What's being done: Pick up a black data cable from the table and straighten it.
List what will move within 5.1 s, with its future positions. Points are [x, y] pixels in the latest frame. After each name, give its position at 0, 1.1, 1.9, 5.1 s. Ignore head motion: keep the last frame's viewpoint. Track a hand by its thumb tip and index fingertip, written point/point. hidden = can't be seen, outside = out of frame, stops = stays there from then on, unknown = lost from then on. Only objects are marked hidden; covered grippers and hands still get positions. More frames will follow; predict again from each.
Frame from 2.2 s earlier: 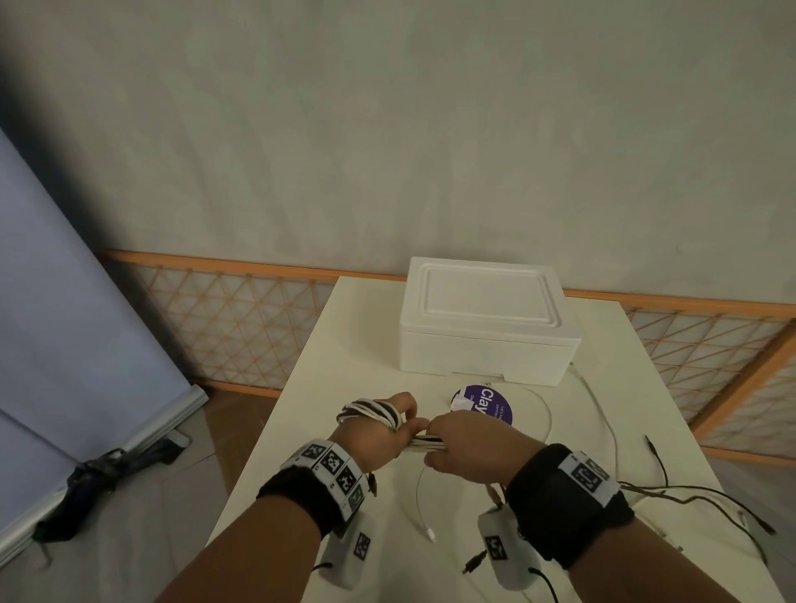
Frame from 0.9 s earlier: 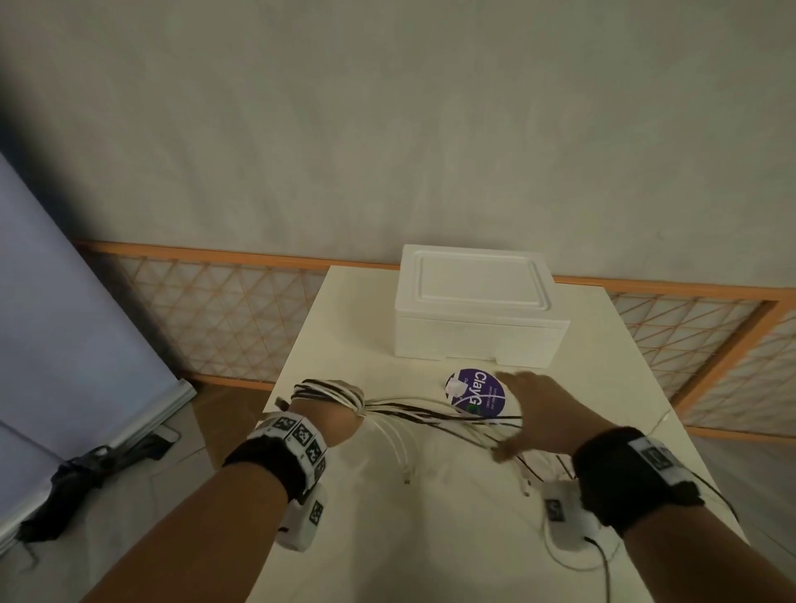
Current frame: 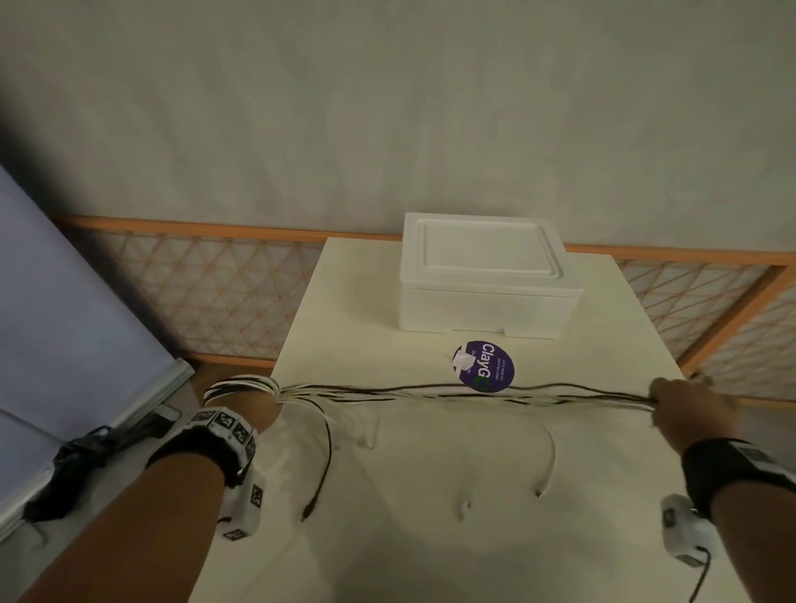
bundle of black and white data cables: [276, 390] [359, 387] [437, 386] [433, 379]
left hand: [279, 396]/[268, 402] [386, 404]/[365, 404] [497, 443]/[461, 456] [468, 401]/[512, 352]
right hand: [672, 417]/[665, 415] [427, 402]/[425, 394] [381, 348]/[368, 344] unknown

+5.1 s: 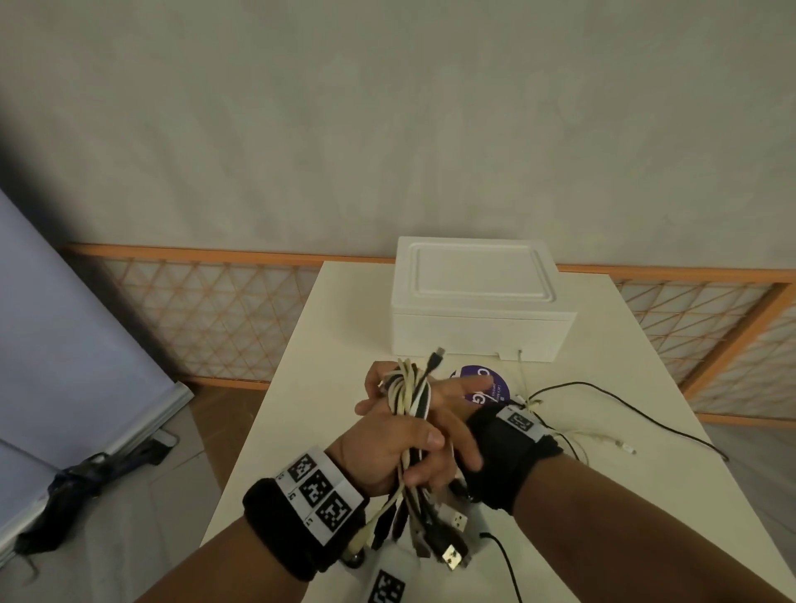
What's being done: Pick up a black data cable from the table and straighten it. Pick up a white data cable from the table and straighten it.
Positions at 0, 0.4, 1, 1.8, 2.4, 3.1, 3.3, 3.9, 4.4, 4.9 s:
bundle of black and white data cables: [410, 416] [387, 398] [372, 384] [359, 390] [384, 411] [366, 394] [370, 393] [349, 392] [368, 391] [347, 397]
left hand: [445, 440]/[492, 388] [424, 409]/[447, 344] [413, 390]/[429, 349] [387, 405]/[384, 396] [406, 454]/[391, 450] [378, 427]/[371, 424] [383, 428]/[381, 421] [363, 424]/[348, 427] [384, 419]/[374, 415] [364, 424]/[349, 428]

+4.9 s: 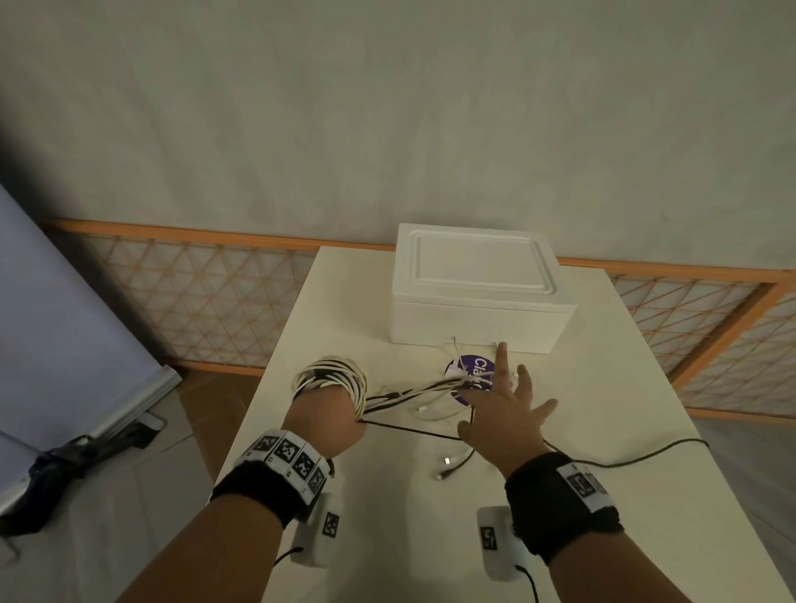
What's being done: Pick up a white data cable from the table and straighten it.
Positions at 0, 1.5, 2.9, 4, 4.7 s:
bundle of black and white data cables: [348, 383] [320, 391] [372, 383] [442, 435] [431, 417]
left hand: [365, 410]/[350, 415] [336, 424]/[320, 426] [383, 420]/[376, 417] [449, 487]/[456, 484] [451, 464]/[451, 461]
right hand: [461, 430]/[453, 405] [511, 415]/[512, 361] [407, 438]/[425, 431] [441, 381]/[415, 386] [426, 325]/[424, 379]

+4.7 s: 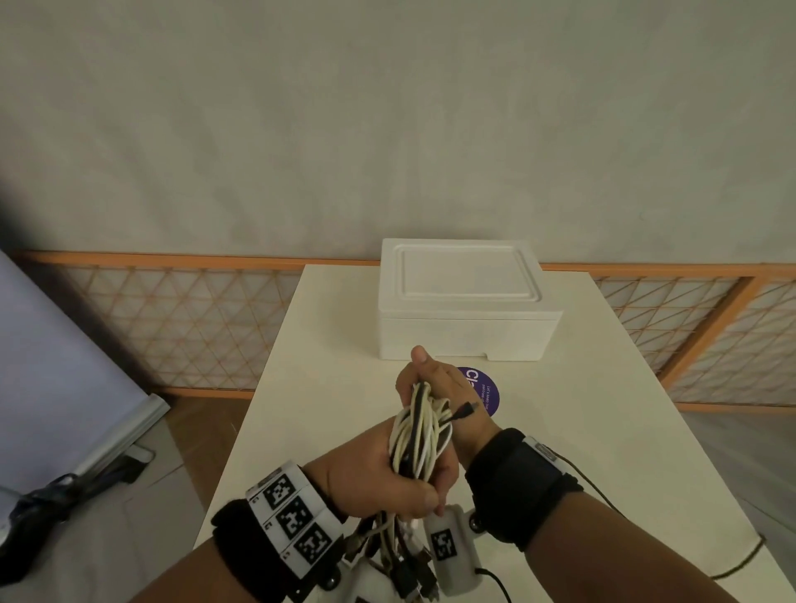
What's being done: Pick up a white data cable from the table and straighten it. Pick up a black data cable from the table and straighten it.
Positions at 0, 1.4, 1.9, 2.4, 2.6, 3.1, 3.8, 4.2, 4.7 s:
bundle of black and white data cables: [420, 441] [380, 412] [377, 404] [374, 407] [378, 408] [386, 405] [395, 437] [411, 429] [447, 427]
left hand: [443, 490]/[443, 488] [409, 416]/[412, 403] [408, 406]/[408, 406] [405, 407]/[410, 409] [411, 414]/[416, 417] [419, 419]/[408, 426] [444, 435]/[409, 468] [447, 469]/[455, 471] [478, 459]/[473, 445]
right hand: [411, 345]/[412, 401] [394, 444]/[378, 417] unknown

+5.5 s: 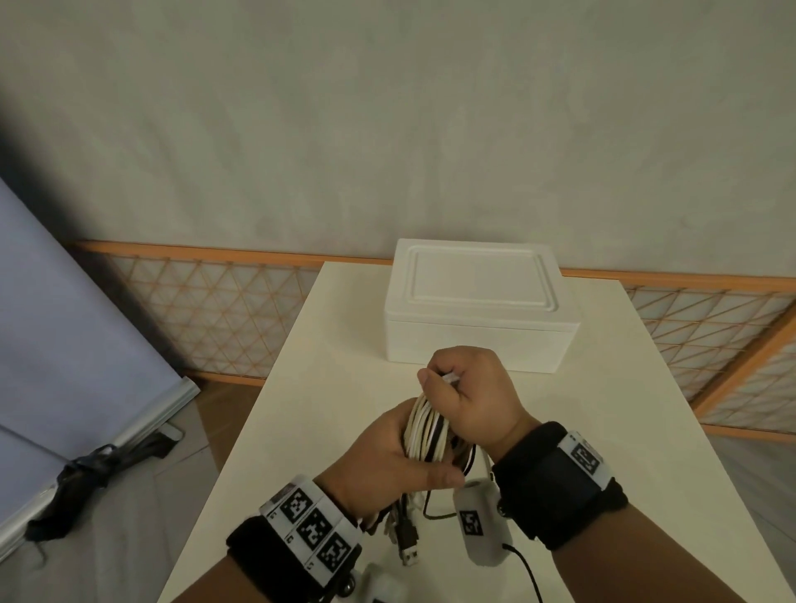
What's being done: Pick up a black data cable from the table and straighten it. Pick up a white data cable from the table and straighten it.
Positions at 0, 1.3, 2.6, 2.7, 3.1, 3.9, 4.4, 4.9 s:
bundle of black and white data cables: [429, 438] [397, 412] [381, 409] [381, 410] [376, 410] [379, 407] [388, 415] [403, 451]
left hand: [466, 474]/[456, 427] [407, 427]/[395, 435] [391, 397]/[397, 409] [392, 398]/[399, 403] [385, 390]/[392, 392] [398, 396]/[389, 391] [408, 422]/[404, 422] [428, 480]/[424, 450]
right hand: [422, 367]/[439, 394] [444, 420]/[431, 417] [413, 431]/[413, 432] [413, 435]/[415, 434] [413, 458]/[414, 452] [406, 474]/[412, 474] [417, 451]/[419, 453] [386, 436]/[389, 420]

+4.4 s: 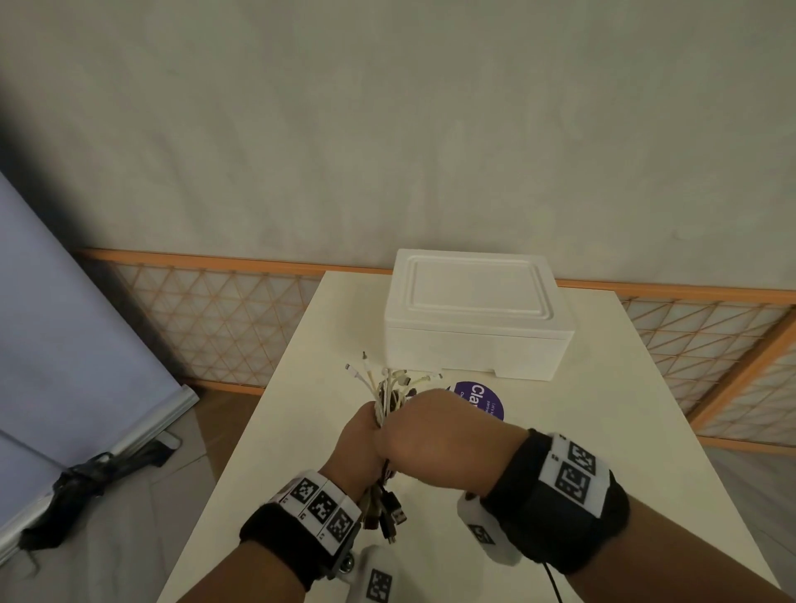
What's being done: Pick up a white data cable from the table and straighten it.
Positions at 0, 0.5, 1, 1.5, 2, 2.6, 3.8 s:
bundle of black and white data cables: [387, 416] [401, 450] [399, 460] [395, 441] [382, 418] [367, 411] [386, 457]
left hand: [407, 423]/[402, 424] [425, 479]/[421, 450] [400, 482]/[399, 470] [399, 455]/[389, 458] [388, 420]/[380, 432] [377, 403]/[383, 391] [421, 476]/[420, 426]
right hand: [415, 450]/[417, 453] [385, 435]/[388, 420] [441, 376]/[432, 370] [441, 405]/[424, 405] [427, 443]/[417, 450] [387, 455]/[404, 460] [386, 507]/[365, 425]

